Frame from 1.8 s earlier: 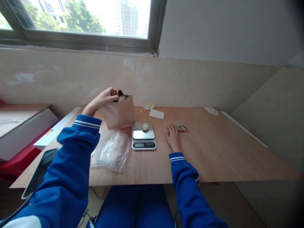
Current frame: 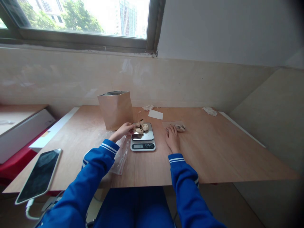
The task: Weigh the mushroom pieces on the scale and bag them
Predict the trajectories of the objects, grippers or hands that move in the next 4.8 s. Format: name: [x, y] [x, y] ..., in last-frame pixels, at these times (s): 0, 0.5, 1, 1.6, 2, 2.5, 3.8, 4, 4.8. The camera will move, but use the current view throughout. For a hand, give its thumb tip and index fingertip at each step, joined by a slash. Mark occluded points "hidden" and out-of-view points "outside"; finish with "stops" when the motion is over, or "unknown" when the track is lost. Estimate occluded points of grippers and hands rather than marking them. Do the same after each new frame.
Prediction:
split dark-edged mushroom piece: [142, 122] [141, 121] [141, 121] [141, 121] hidden hidden [150, 134] stops
brown mushroom piece: [132, 125] [132, 126] [137, 126] stops
left hand: [138, 126]/[135, 129] [140, 127]/[137, 127] [142, 121]/[140, 121] [141, 120]/[143, 116] [140, 121]/[141, 120] unknown

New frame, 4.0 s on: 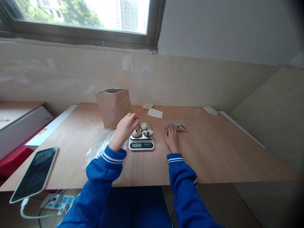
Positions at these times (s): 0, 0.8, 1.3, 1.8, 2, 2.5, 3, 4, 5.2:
split dark-edged mushroom piece: [148, 133] [148, 133] [148, 133] [148, 133] [148, 133] [147, 133] [127, 137] [121, 143] hidden
wide flat mushroom piece: [137, 134] [137, 134] [137, 134] [137, 134] [137, 134] [137, 134] [137, 133] [137, 131] [122, 146]
small clear zip bag: hidden [114, 145] [115, 142] [130, 135] [126, 136] [121, 137] [123, 135] [122, 137] [122, 139]
left hand: [138, 121]/[138, 122] [113, 142]/[111, 141] [117, 145]/[116, 147] [122, 140]/[121, 139] [113, 135]/[112, 136] [116, 132]/[114, 134] [118, 131]/[116, 134] [115, 132]/[113, 135] [111, 133]/[110, 137]
right hand: [167, 132]/[165, 128] [167, 132]/[165, 128] [168, 132]/[166, 127] [136, 136]/[137, 145] [140, 138]/[142, 143] [148, 135]/[147, 132] [124, 137]/[127, 134] [132, 133]/[134, 130] [135, 126]/[131, 124]

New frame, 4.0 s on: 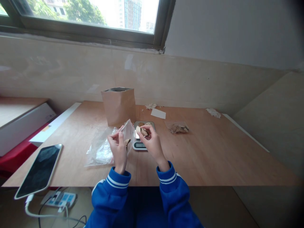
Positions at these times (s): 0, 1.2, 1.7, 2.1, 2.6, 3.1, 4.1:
round pale mushroom piece: [148, 126] [148, 126] [148, 126] [148, 127] [147, 128] [131, 130] hidden
wide flat mushroom piece: [142, 131] [127, 145] [129, 145] hidden hidden hidden hidden
brown mushroom piece: hidden hidden [140, 128] [132, 135] [129, 137] hidden hidden
small clear zip bag: [127, 136] [128, 138] [129, 137] [129, 137] [129, 137] [129, 139] [139, 141]
right hand: [138, 133]/[139, 130] [141, 126]/[136, 123] [140, 128]/[137, 124] [133, 126]/[132, 120] [146, 129]/[144, 125] [129, 131]/[129, 126] [152, 132]/[147, 133]

